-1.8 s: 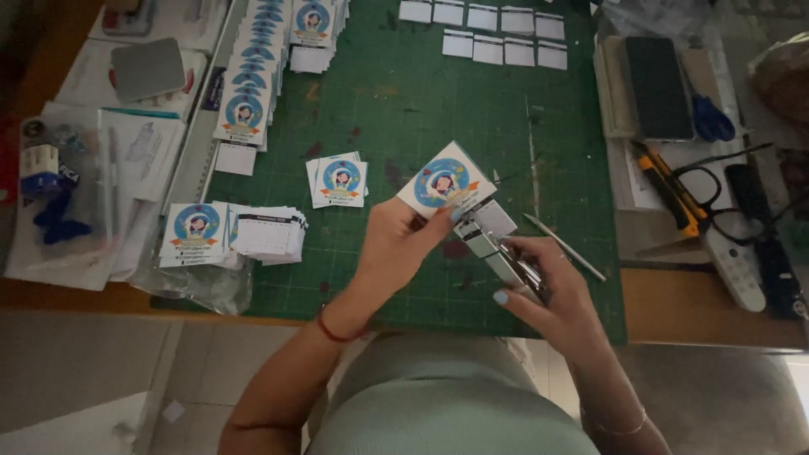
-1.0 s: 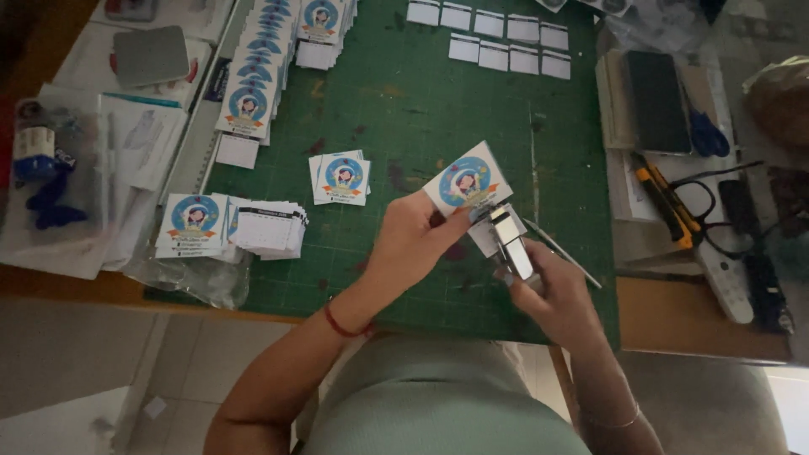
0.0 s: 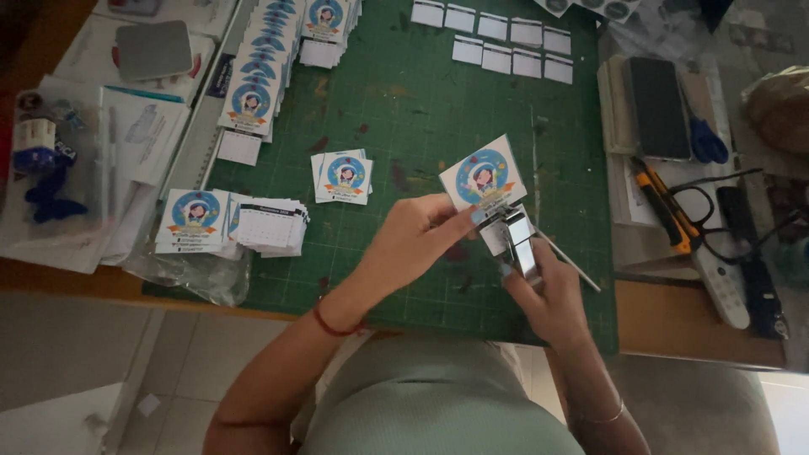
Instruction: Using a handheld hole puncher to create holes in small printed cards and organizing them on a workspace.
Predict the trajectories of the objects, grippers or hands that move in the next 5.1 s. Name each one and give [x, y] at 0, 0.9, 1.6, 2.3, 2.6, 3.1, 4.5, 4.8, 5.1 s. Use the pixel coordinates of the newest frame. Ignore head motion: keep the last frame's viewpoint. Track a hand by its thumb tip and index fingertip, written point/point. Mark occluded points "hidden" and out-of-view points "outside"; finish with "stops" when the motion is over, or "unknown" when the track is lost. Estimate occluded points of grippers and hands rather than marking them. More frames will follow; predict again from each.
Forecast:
metal plier stapler: [521, 246] [520, 248] [515, 233] [510, 226] [518, 231] [542, 247] [592, 230] [605, 237] [605, 237]
slim silver craft knife: [568, 260] [568, 260] [568, 260] [568, 260] [568, 260] [568, 260] [572, 215] [571, 165] [498, 20]
printed logo card with mini calendar: [489, 190] [493, 193] [501, 178] [496, 169] [475, 136] [331, 21] [313, 48] stops
left hand: [477, 213]/[469, 245] [483, 212]/[464, 245] [537, 261]/[525, 230] [480, 166]/[473, 172] [463, 129]/[457, 127] outside [410, 38]/[410, 32] [403, 26]/[410, 27] [412, 13]/[427, 15]
right hand: [507, 272]/[512, 258] [509, 273]/[512, 256] [498, 247]/[499, 230] [495, 247]/[512, 245] [501, 254]/[511, 241] [523, 266]/[527, 258] [559, 271]/[570, 260] [557, 233]/[564, 232] [493, 82]/[485, 66]

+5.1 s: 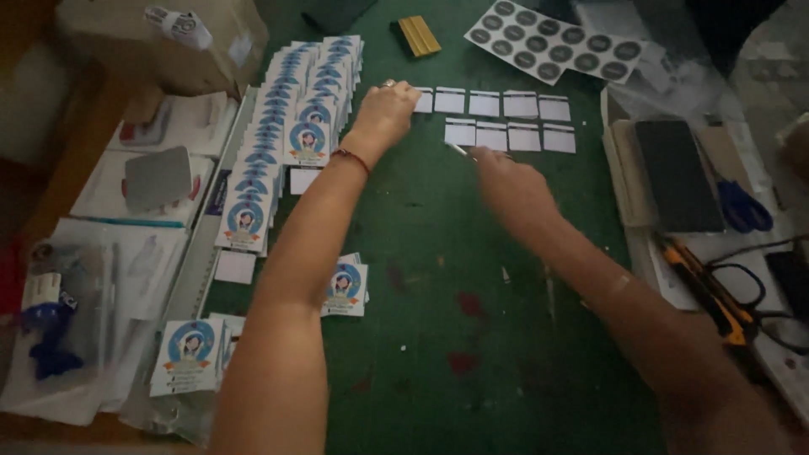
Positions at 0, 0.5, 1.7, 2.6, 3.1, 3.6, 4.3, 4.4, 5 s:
slim silver craft knife: [465, 153] [443, 117] [440, 118] [448, 100] [533, 206] [545, 418] [509, 450] [507, 450] [500, 437]
small white calendar pad: [422, 100] [422, 100] [429, 97] [427, 79] [482, 190] [488, 350] [480, 405] stops
left hand: [399, 105]/[414, 103] [408, 100]/[426, 82] [420, 97]/[425, 96] [411, 75]/[416, 86] [463, 186]/[460, 186] [481, 379]/[490, 355] [468, 418]/[485, 408] [468, 419]/[486, 412] [464, 413]/[472, 405]
right hand: [483, 174]/[474, 157] [461, 144]/[445, 122] [454, 146]/[444, 124] [463, 128]/[456, 110] [498, 189]/[481, 206] [501, 350]/[492, 351] [506, 406]/[501, 387] [506, 409]/[499, 370] [509, 405]/[497, 393]

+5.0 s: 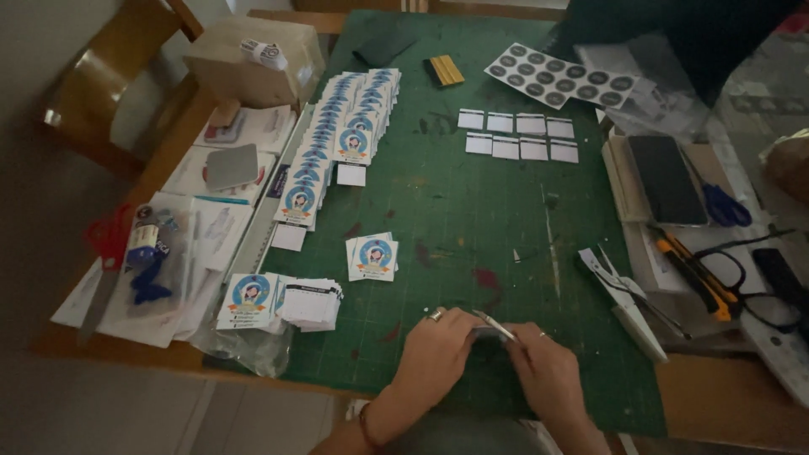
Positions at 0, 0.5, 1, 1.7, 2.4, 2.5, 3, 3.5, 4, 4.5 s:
slim silver craft knife: [499, 327] [496, 327] [497, 328] [475, 355] [511, 325] [519, 313] [520, 329] [512, 335] [521, 333] [529, 333]
left hand: [472, 332]/[479, 328] [466, 329]/[470, 328] [470, 329]/[470, 333] [470, 332]/[475, 330] [466, 329]/[472, 328] [465, 327]/[471, 330] [466, 329]/[470, 325] [471, 329]/[474, 326] [465, 332]/[466, 330] [361, 272]/[366, 236]
right hand: [510, 339]/[501, 334] [506, 336]/[496, 330] [508, 336]/[496, 331] [500, 355]/[486, 321] [506, 335]/[509, 301] [521, 328]/[510, 303] [510, 329]/[503, 312] [510, 337]/[500, 319] [507, 332]/[504, 328] [515, 333]/[512, 335]

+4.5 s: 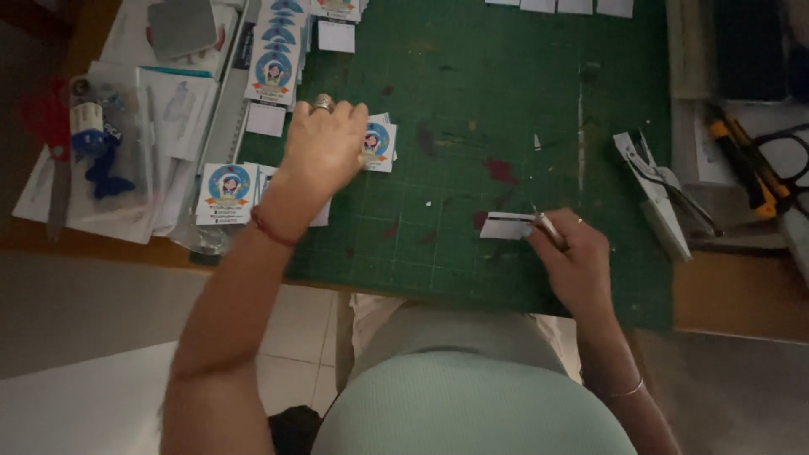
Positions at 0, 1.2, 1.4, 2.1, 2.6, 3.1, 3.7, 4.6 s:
printed card with blue logo: [373, 145] [376, 142] [432, 156] [481, 185] [503, 198] [509, 196] [511, 198] [502, 186]
left hand: [355, 160]/[359, 115] [354, 141]/[368, 123] [406, 162]/[431, 133] [468, 194]/[451, 149] [492, 199]/[488, 179] [498, 198]/[491, 181] [506, 218]/[511, 210] [500, 210]/[499, 205]

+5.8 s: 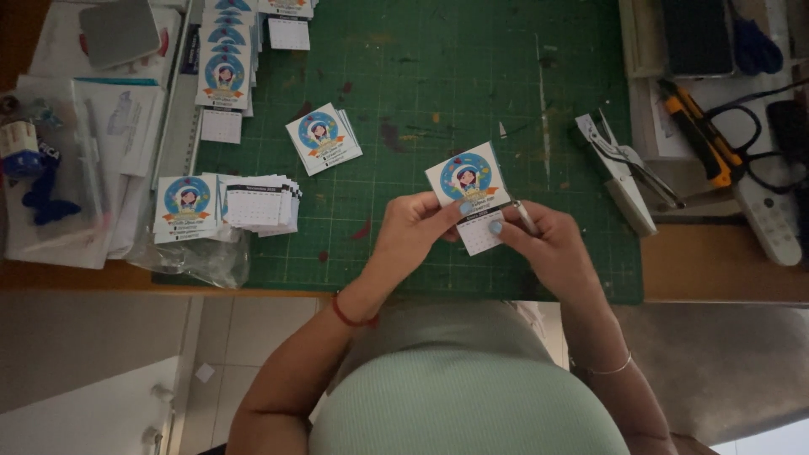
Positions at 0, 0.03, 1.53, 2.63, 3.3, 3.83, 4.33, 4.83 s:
metal plier stapler: [618, 171] [618, 171] [618, 171] [556, 244] [521, 243] [513, 223] [515, 218] [525, 213]
slim silver craft knife: [525, 217] [525, 217] [553, 192] [552, 217] stops
printed card with blue logo: [468, 181] [468, 181] [451, 179] [439, 138] [452, 143] [454, 149] [464, 150] [467, 149]
small white calendar pad: [484, 233] [484, 232] [473, 225] [470, 191] [482, 196] [477, 205] stops
left hand: [464, 204]/[468, 208] [463, 204]/[468, 207] [454, 201]/[450, 214] [441, 173]/[439, 181] [451, 176]/[450, 190] [449, 176]/[448, 199] [456, 183]/[454, 204] [460, 186]/[455, 203]
right hand: [495, 221]/[488, 227] [495, 222]/[487, 227] [567, 196]/[569, 194] [555, 293]/[546, 239] [522, 290]/[514, 236] [508, 266]/[504, 216] [506, 261]/[507, 217] [506, 249]/[509, 238]

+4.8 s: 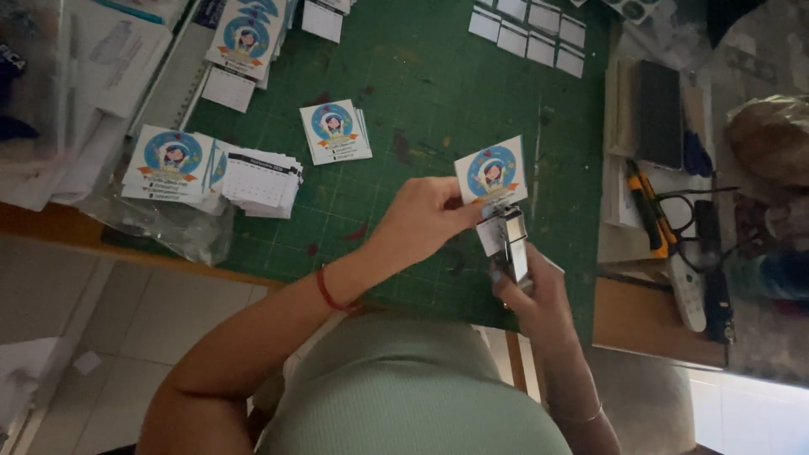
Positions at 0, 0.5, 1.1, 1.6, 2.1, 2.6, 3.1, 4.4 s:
metal plier stapler: [513, 246] [520, 241] [530, 215] [543, 223] [617, 252] [571, 187] [587, 206] [587, 206]
printed card with blue logo: [492, 176] [503, 169] [524, 133] [516, 112] outside [324, 14] [348, 20] outside
small white calendar pad: [496, 233] [505, 226] [514, 191] [514, 173] outside [308, 60] [324, 53] [322, 54]
left hand: [492, 207]/[476, 222] [535, 279]/[529, 252] [553, 251]/[538, 222] [499, 129]/[499, 135] outside [308, 10]/outside outside [368, 7]/outside
right hand: [498, 276]/[501, 266] [496, 268]/[495, 255] [508, 236]/[509, 227] [518, 256]/[527, 237] [587, 279]/[589, 267] [565, 202]/[585, 197] [655, 112]/[700, 104] [707, 133]/[729, 116]

